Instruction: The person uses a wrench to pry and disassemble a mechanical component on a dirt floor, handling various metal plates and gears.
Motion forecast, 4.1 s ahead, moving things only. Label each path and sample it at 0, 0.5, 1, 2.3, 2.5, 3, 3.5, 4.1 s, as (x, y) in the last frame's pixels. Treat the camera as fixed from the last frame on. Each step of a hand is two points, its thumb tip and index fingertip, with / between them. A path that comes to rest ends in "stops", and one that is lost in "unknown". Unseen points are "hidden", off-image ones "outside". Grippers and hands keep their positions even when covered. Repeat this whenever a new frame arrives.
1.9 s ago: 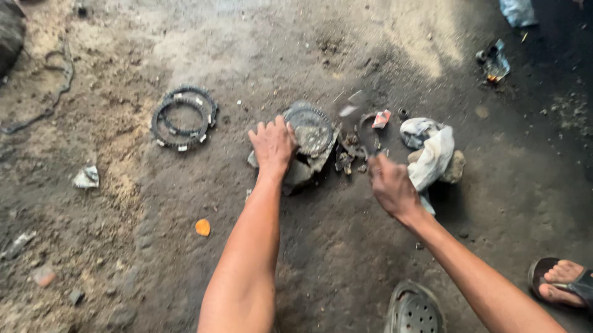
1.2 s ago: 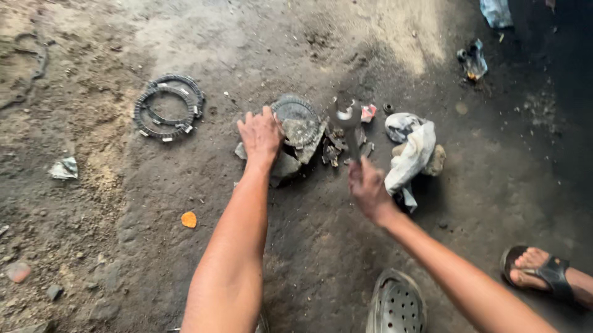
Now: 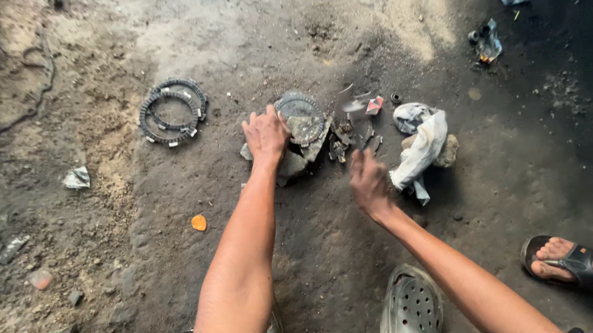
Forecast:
silver open-end wrench: (361, 139) (348, 138) (342, 147) (350, 143) (347, 150) (358, 141) (345, 138) (345, 148)
right hand: (356, 154)/(355, 166) (352, 157)/(356, 168) (347, 157)/(350, 170) (357, 158)/(356, 169) (352, 160)/(357, 167) (353, 156)/(353, 154) (350, 151)/(352, 156) (348, 157)/(349, 165)

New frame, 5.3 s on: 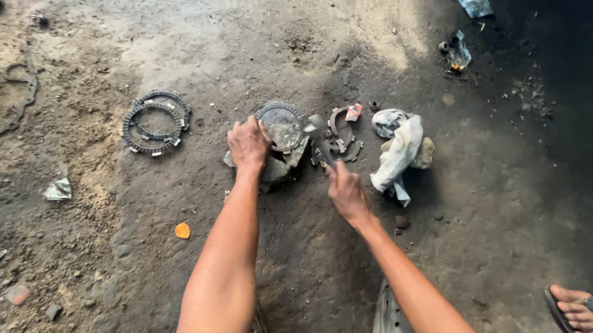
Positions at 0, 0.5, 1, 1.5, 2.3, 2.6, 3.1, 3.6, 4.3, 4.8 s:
silver open-end wrench: (328, 157) (324, 153) (321, 139) (327, 144) (332, 134) (340, 128) (324, 140) (324, 143) (319, 150) (321, 156)
right hand: (331, 170)/(332, 172) (322, 162)/(328, 165) (324, 146)/(329, 152) (325, 152)/(325, 170) (333, 142)/(332, 147) (341, 135)/(345, 148) (330, 144)/(335, 150) (328, 147)/(342, 153) (319, 152)/(328, 163) (320, 159)/(331, 167)

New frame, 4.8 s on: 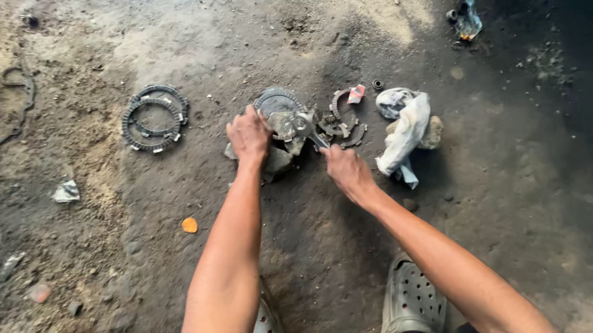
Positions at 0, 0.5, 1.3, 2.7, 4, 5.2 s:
silver open-end wrench: (323, 145) (320, 141) (314, 144) (324, 141) (323, 176) (323, 176)
dirty white rag: (407, 129) (407, 129) (407, 129) (407, 129) (261, 243) (307, 106)
right hand: (322, 149)/(334, 156) (318, 143)/(327, 150) (315, 147)/(324, 153) (328, 143)/(328, 154) (340, 218)/(326, 205) (449, 80)/(470, 71)

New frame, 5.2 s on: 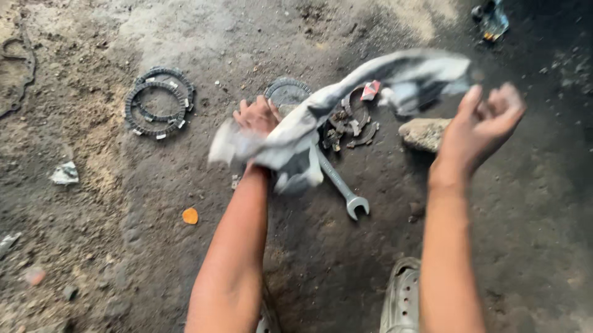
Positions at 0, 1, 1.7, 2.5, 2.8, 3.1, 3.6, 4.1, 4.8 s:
silver open-end wrench: (335, 179) (335, 179) (338, 151) (332, 163) (344, 153) (341, 151) (341, 158) (330, 146) (334, 151)
dirty white rag: (324, 106) (430, 100) (426, 106) stops
left hand: (271, 105)/(264, 107) (273, 102)/(269, 109) (273, 100)/(267, 106) (275, 103)/(261, 85) (280, 109)/(259, 91) (281, 104)/(264, 97) (280, 109)/(266, 113) (267, 96)/(262, 108) (275, 102)/(266, 110)
right hand: (481, 89)/(506, 81) (408, 127)/(403, 134) (342, 136)/(338, 135) (329, 171)/(330, 171) (344, 159)/(346, 139) (352, 165)/(345, 138) (338, 170)/(333, 162) (336, 165)/(331, 146) (338, 157)/(340, 160)

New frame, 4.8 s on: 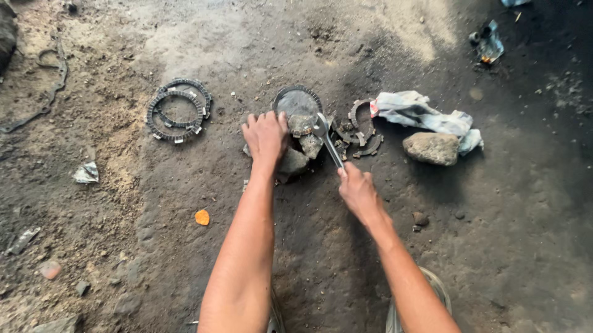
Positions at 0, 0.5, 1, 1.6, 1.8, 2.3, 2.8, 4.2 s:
silver open-end wrench: (337, 161) (349, 144) (338, 154) (355, 135) (343, 128) (340, 152) (356, 123) (339, 140)
right hand: (341, 167)/(342, 170) (357, 152)/(356, 165) (339, 158)/(348, 165) (354, 143)/(348, 154) (343, 148)/(350, 153) (344, 150)/(341, 146) (349, 140)/(351, 154) (347, 144)/(357, 154)

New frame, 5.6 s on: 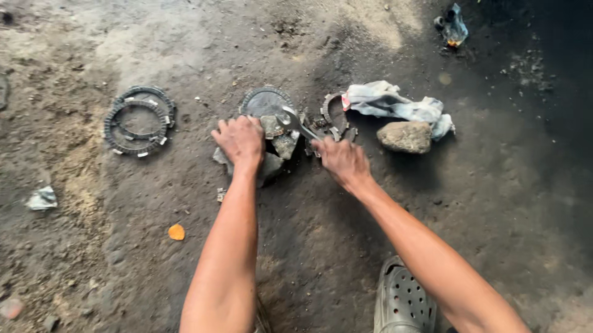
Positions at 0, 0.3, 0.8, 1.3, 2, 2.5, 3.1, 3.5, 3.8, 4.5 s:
silver open-end wrench: (314, 139) (311, 135) (305, 141) (316, 128) (311, 131) (310, 137) (308, 140) (317, 128) (311, 136) (321, 123)
right hand: (315, 142)/(328, 147) (314, 141)/(330, 144) (306, 140)/(307, 144) (322, 123)/(326, 134) (315, 139)/(326, 139) (312, 140)/(327, 146) (311, 147)/(322, 156) (312, 140)/(319, 148) (309, 142)/(318, 147) (319, 134)/(329, 139)

